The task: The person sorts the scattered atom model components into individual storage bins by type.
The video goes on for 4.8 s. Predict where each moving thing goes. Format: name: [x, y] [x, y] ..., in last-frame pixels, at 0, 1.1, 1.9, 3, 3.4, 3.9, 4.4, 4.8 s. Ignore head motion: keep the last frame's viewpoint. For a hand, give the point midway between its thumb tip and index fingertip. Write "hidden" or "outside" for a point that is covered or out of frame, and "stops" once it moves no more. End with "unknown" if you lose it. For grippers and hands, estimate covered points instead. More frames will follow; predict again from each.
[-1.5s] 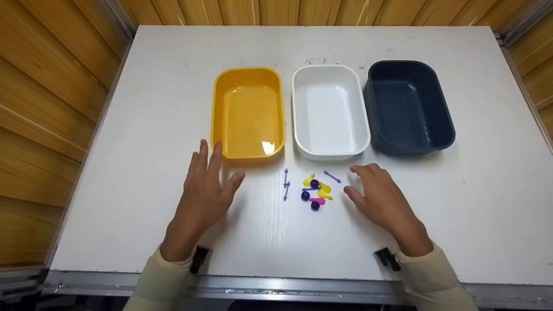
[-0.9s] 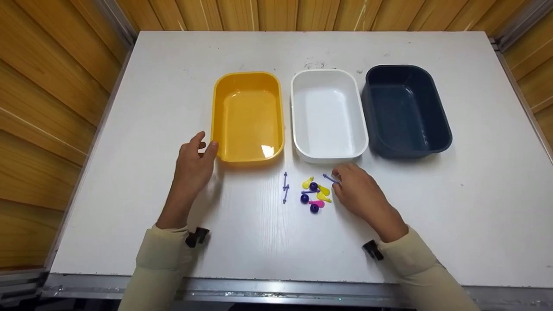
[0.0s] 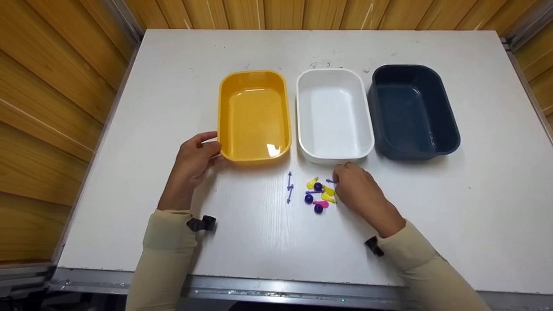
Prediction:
purple bond stick: [331, 181] [297, 155] [268, 146] [229, 156] stops
right hand: [343, 186] [311, 159] [284, 147] [294, 169] [299, 184] [299, 192] stops

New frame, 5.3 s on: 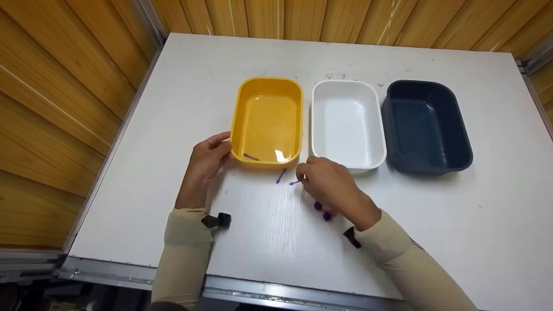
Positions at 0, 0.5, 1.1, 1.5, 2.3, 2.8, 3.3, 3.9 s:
purple bond stick: [296, 182] [291, 161] [284, 157] [282, 134] stops
purple bond stick: [282, 175] [282, 175] [282, 175] [282, 175] [281, 178] [283, 181] [289, 189] [287, 182]
right hand: [308, 182] [303, 162] [297, 157] [295, 162] [295, 183] stops

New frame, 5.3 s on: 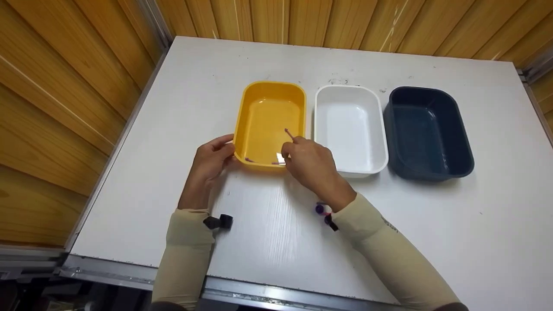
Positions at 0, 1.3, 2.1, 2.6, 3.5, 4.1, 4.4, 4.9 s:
purple bond stick: [279, 163] [292, 120] stops
purple bond stick: [322, 203] [322, 203] [322, 203] [323, 204] [320, 194] [306, 181] [303, 170] [287, 161]
right hand: [291, 160] [316, 185] [326, 201] [329, 207] [329, 198] [315, 183] [308, 171] [295, 160]

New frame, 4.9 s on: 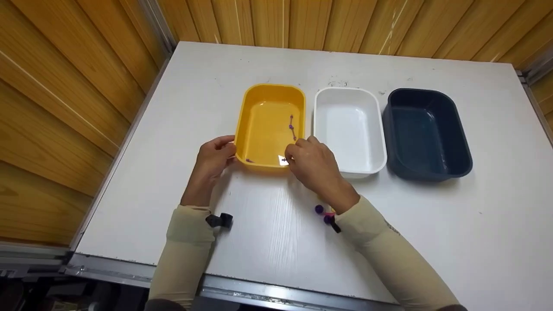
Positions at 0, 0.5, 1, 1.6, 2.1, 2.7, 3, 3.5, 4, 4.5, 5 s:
purple bond stick: [285, 160] [281, 160] [278, 142] stops
left hand: [241, 144] [240, 145] [239, 141] [246, 134] [275, 136] [305, 139] [314, 139] [323, 142] stops
right hand: [295, 161] [288, 161] [296, 163] [318, 180] [335, 197] [344, 211] [344, 214] [343, 214] [348, 214] [349, 215] [353, 212]

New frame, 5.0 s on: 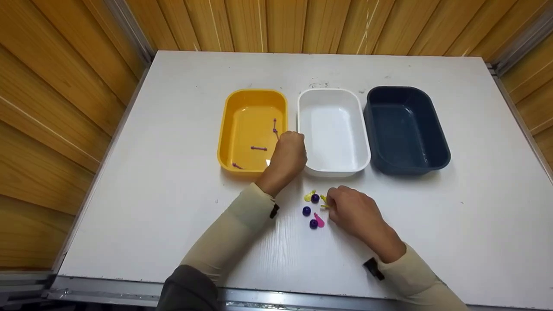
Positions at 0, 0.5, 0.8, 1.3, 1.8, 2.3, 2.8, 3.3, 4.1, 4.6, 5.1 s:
yellow teardrop piece: [326, 206] [335, 182] [338, 171] [340, 168] [327, 163] stops
yellow teardrop piece: [324, 199] [324, 199] [324, 199] [324, 199] [324, 199] [324, 199] [326, 199] [326, 200] [328, 197] [336, 181] [343, 165]
right hand: [340, 211] [348, 188] [351, 176] [353, 170] [351, 180] [341, 195] [334, 203] [335, 204] [340, 201] [348, 186] [355, 169]

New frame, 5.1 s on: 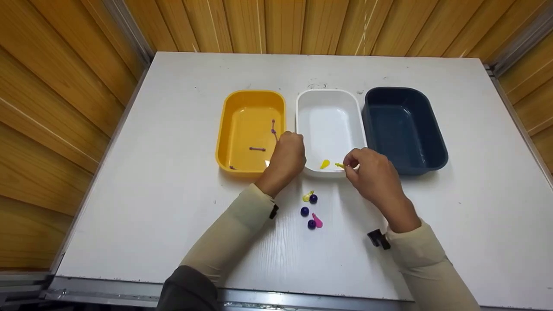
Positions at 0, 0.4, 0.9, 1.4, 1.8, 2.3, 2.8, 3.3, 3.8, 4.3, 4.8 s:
yellow teardrop piece: [307, 198] [307, 198] [307, 198] [307, 198] [307, 198] [307, 198] [311, 195] [319, 196] [322, 193] [324, 189] [331, 177]
right hand: [353, 170] [353, 168] [352, 171] [335, 188] [327, 194] [324, 196] [324, 198] [329, 199] [332, 198] [335, 195] [342, 181]

